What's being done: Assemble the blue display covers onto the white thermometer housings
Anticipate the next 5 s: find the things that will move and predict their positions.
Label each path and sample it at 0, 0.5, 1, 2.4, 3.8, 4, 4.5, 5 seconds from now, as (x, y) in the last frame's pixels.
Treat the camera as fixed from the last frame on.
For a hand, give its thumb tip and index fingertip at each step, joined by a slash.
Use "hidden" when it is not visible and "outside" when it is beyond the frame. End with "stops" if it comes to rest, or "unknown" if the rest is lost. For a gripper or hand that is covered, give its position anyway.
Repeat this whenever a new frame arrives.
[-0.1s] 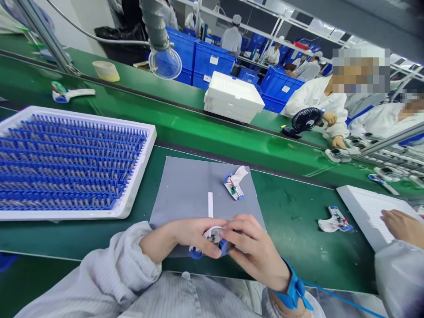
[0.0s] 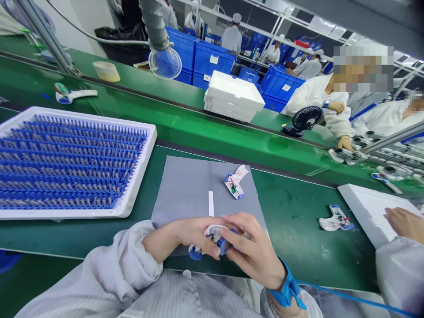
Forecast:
white thermometer housing with blue cover: (212, 238) (213, 237) (216, 239) (224, 213) (217, 227) (224, 222) (296, 194) (296, 194)
white thermometer housing with blue cover: (237, 181) (237, 181) (237, 181) (237, 181) (237, 181) (237, 181) (237, 181) (214, 201)
left hand: (219, 258)/(235, 239) (222, 239)/(238, 230) (227, 248)/(238, 238) (236, 258)/(233, 211) unknown
right hand: (231, 241)/(220, 233) (234, 241)/(229, 237) (239, 236)/(239, 231) (234, 225)/(229, 225) (230, 230)/(225, 220) (244, 226)/(239, 217) (237, 199)/(241, 188) (233, 232)/(234, 205)

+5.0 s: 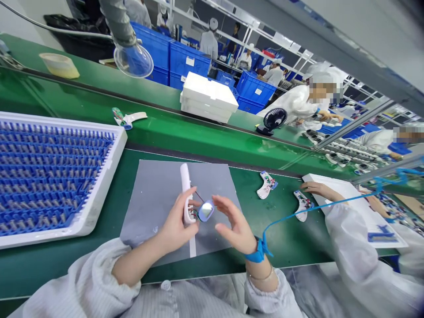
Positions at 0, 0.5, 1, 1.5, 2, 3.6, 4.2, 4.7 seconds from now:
white thermometer housing with blue cover: (191, 201) (200, 211) (199, 237) (199, 240) (198, 237) (208, 230) (205, 219) (205, 220)
left hand: (198, 221)/(196, 190) (193, 230)/(206, 201) (206, 239)/(216, 227) (207, 228)/(209, 222) (207, 227)/(211, 221) (206, 239)/(209, 220) (216, 253)/(210, 215) (218, 253)/(214, 221)
right hand: (209, 229)/(209, 202) (215, 229)/(207, 216) (209, 240)/(204, 227) (210, 237)/(206, 230) (211, 235)/(209, 231) (218, 234)/(217, 231) (213, 230)/(212, 226) (211, 232)/(210, 227)

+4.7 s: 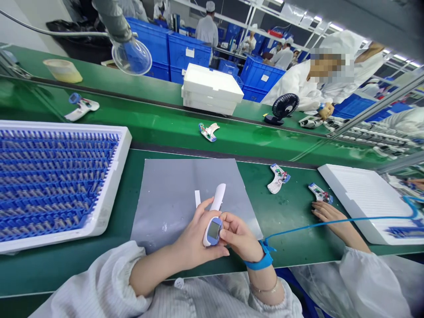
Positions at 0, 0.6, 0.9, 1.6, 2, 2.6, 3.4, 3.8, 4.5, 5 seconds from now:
white thermometer housing with blue cover: (214, 221) (285, 224) (316, 218) stops
white thermometer housing with blue cover: (209, 132) (209, 132) (209, 132) (181, 184) (201, 198) (208, 207) (192, 241) (190, 232) (191, 232) (192, 235)
left hand: (229, 254)/(224, 220) (227, 249)/(216, 203) (224, 238)/(221, 205) (195, 196)/(188, 182) (200, 215)/(211, 197) (208, 229)/(216, 204) (204, 248)/(227, 229) (212, 234)/(221, 221) (216, 235)/(222, 225) (219, 242)/(224, 229)
right hand: (221, 232)/(219, 227) (289, 219)/(290, 222) (256, 161)/(257, 159) (205, 225)/(195, 217) (219, 233)/(219, 210) (221, 228)/(216, 214) (216, 245)/(213, 227) (222, 232)/(213, 227) (229, 229)/(230, 227) (226, 225)/(227, 224)

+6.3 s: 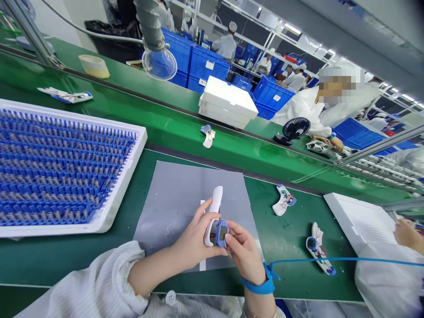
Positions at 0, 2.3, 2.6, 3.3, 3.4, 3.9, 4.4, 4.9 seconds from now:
white thermometer housing with blue cover: (215, 221) hidden (258, 193) stops
white thermometer housing with blue cover: (208, 136) hidden (201, 218) (203, 250) (201, 250) (200, 249) (207, 253) (210, 244)

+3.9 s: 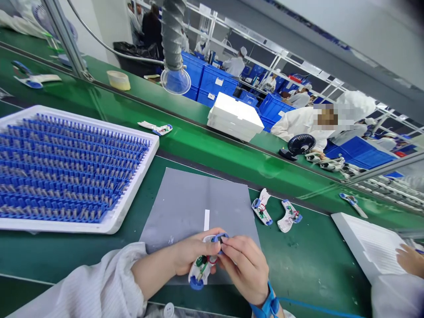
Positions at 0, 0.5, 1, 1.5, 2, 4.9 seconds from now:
white thermometer housing with blue cover: (205, 259) (214, 263) (216, 255) (219, 236) (219, 236) (303, 248)
white thermometer housing with blue cover: (156, 128) (156, 128) (156, 128) (156, 128) (156, 128) (212, 202)
left hand: (220, 244)/(224, 242) (228, 267)/(229, 254) (227, 266)/(229, 245) (234, 279)/(228, 232) (230, 270)/(226, 233) (214, 224)/(211, 199)
right hand: (223, 251)/(219, 249) (229, 252)/(229, 243) (233, 256)/(234, 246) (230, 248)/(224, 236) (225, 245)/(219, 242) (210, 220)/(209, 204)

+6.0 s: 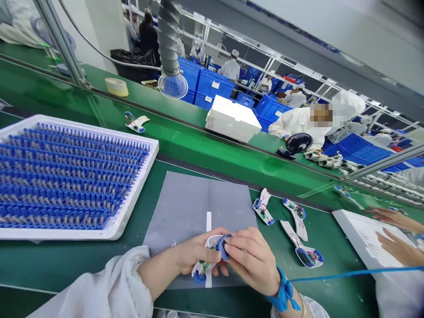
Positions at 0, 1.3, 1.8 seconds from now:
white thermometer housing with blue cover: (211, 254) (212, 253) (217, 223)
left hand: (221, 257)/(231, 242) (226, 254)/(231, 242) (222, 246)/(222, 226)
right hand: (230, 257)/(224, 247) (234, 257)/(230, 254) (229, 239)/(229, 245)

